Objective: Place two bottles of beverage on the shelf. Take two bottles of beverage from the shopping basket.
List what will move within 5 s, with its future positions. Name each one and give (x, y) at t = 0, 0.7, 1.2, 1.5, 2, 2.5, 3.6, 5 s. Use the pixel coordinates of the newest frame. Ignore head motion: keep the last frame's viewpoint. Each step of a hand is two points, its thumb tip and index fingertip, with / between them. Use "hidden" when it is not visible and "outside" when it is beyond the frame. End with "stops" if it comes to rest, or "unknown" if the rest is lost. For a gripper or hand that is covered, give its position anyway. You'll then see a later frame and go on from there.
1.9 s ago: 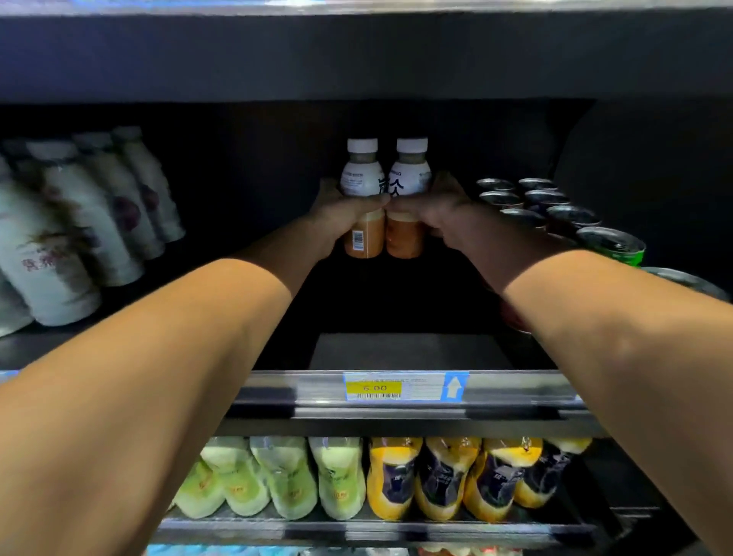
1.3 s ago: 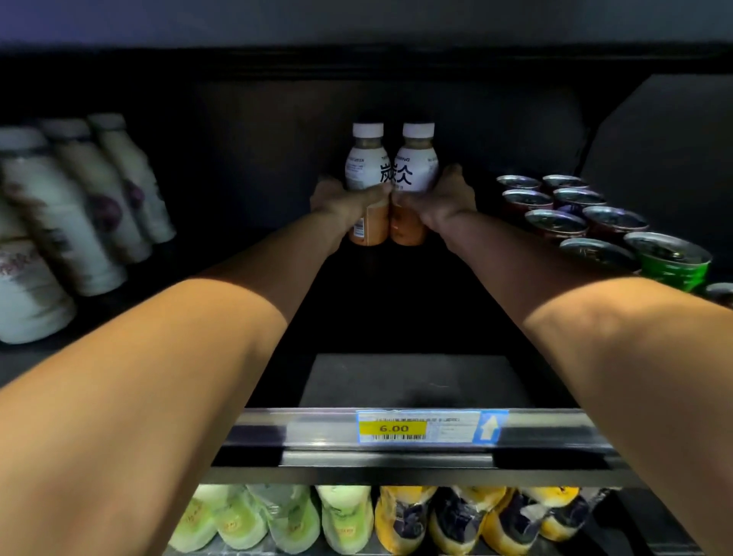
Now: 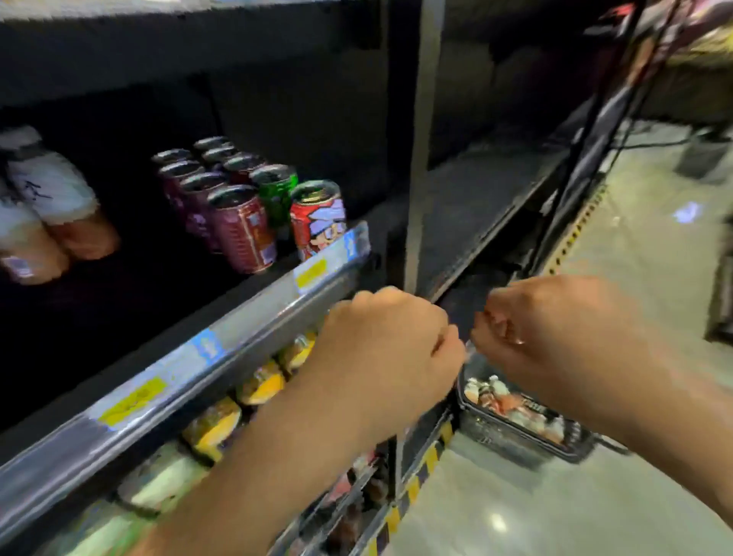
brown Nescafe bottle: hidden hidden hidden (504, 376) (491, 394) (504, 386) (581, 206) outside
white and orange Tanbing coffee bottle: hidden (506, 394) (506, 394) (506, 394) (503, 392) (527, 393) (642, 209) (31, 300)
left hand: (464, 317)/(409, 346) (575, 340)/(566, 343) (542, 354)/(535, 356) (511, 381)/(504, 386) (493, 399)/(484, 392) (515, 384)/(499, 379) (609, 214)/(598, 196) outside
right hand: (480, 318)/(524, 342) (624, 353)/(635, 368) (575, 364)/(580, 373) (523, 383)/(528, 388) (496, 388)/(511, 396) (525, 380)/(524, 392) (624, 205)/(629, 201) outside

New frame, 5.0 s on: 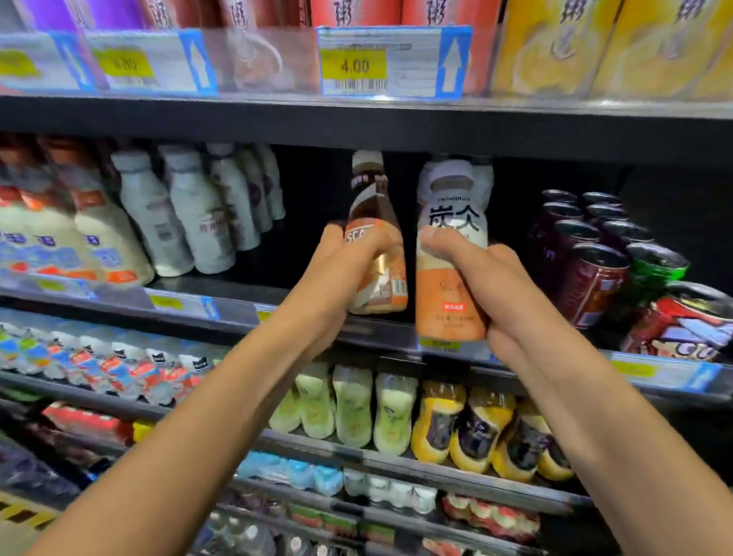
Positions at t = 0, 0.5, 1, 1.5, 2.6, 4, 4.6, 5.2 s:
brown Nescafe bottle: (373, 235) (360, 202) (366, 192) (371, 186) (368, 186) hidden hidden hidden
white and orange Tanbing coffee bottle: (451, 252) (400, 203) (399, 195) (399, 190) (396, 190) hidden hidden hidden
left hand: (398, 241)/(379, 237) (381, 220)/(363, 207) (380, 213)/(360, 186) (378, 205)/(354, 192) (370, 201)/(352, 191) outside outside outside
right hand: (417, 238)/(422, 248) (361, 193)/(390, 202) (379, 197)/(421, 185) (385, 194)/(423, 183) (399, 186)/(418, 188) unknown

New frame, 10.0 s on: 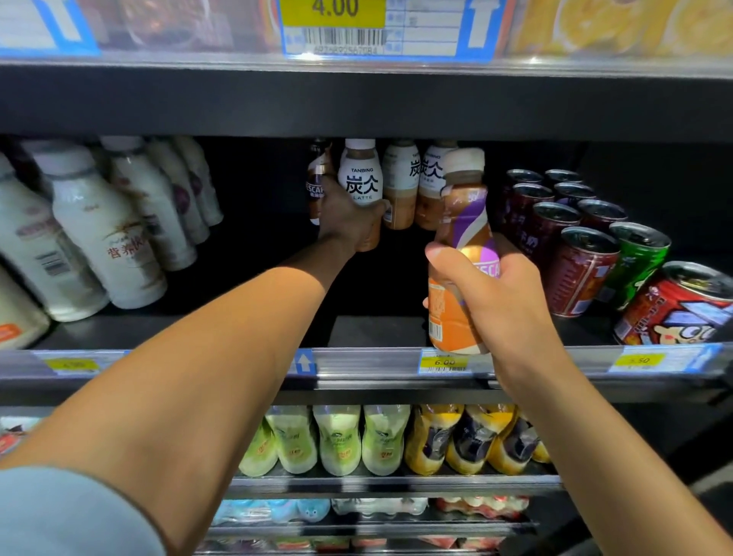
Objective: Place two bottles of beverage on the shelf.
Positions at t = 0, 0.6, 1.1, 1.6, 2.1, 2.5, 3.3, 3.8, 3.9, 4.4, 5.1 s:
purple and orange Nescafe bottle: (460, 252) (464, 256) (429, 247) (331, 227) (268, 211) (279, 189) (282, 171) stops
left hand: (385, 202)/(340, 181) (385, 201)/(338, 182) (326, 323)/(315, 330) (282, 364)/(252, 349) (284, 365)/(240, 354) (285, 362)/(239, 355) (286, 361)/(239, 356) (286, 359)/(232, 359) (286, 359)/(235, 356) (285, 367)/(238, 359) (508, 366)/(460, 375)
right hand: (430, 248)/(433, 267) (433, 248)/(438, 266) (393, 241)/(404, 249) (298, 211)/(324, 209) (234, 213)/(274, 206) (258, 196)/(304, 176) (269, 188)/(303, 168) (279, 180)/(304, 169) (285, 183)/(306, 172) (285, 191)/(300, 185) (518, 403)/(530, 411)

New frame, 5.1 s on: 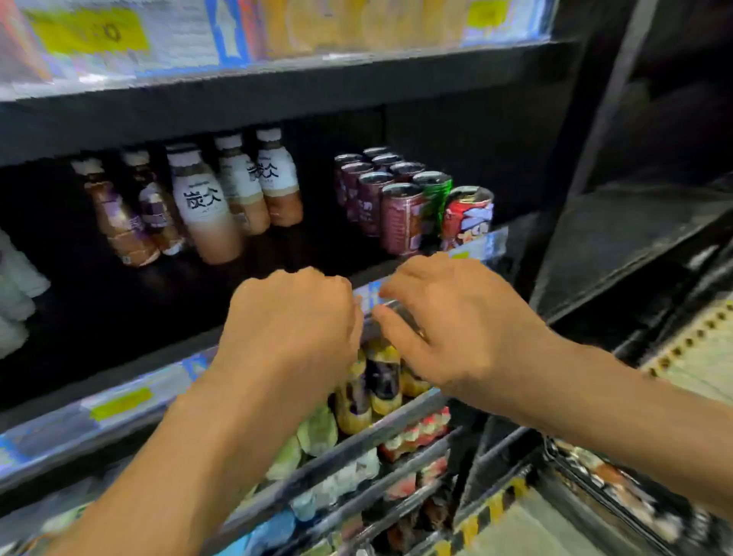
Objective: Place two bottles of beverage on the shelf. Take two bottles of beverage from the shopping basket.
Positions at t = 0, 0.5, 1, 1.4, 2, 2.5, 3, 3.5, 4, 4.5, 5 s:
brown Nescafe bottle: hidden hidden (603, 447) (603, 447) (573, 478) (592, 463) (693, 351) (720, 238) (636, 243) (284, 376) (163, 256)
white and tan Tanbing latte bottle: hidden hidden (629, 492) (629, 492) (615, 495) (632, 482) outside outside outside (423, 319) (287, 226)
left hand: (365, 287)/(335, 307) (723, 400)/(707, 378) (689, 400)/(679, 403) (618, 452)/(614, 448) (591, 485)/(565, 464) (606, 472)/(592, 460) (725, 360)/(704, 344) outside outside/(676, 219) (375, 344)/(299, 337) (177, 252)/(161, 270)
right hand: (377, 306)/(393, 314) outside outside (656, 479)/(660, 471) (597, 484)/(626, 504) (623, 467)/(636, 487) outside outside (726, 211)/(657, 206) (376, 322)/(361, 293) (250, 208)/(267, 220)

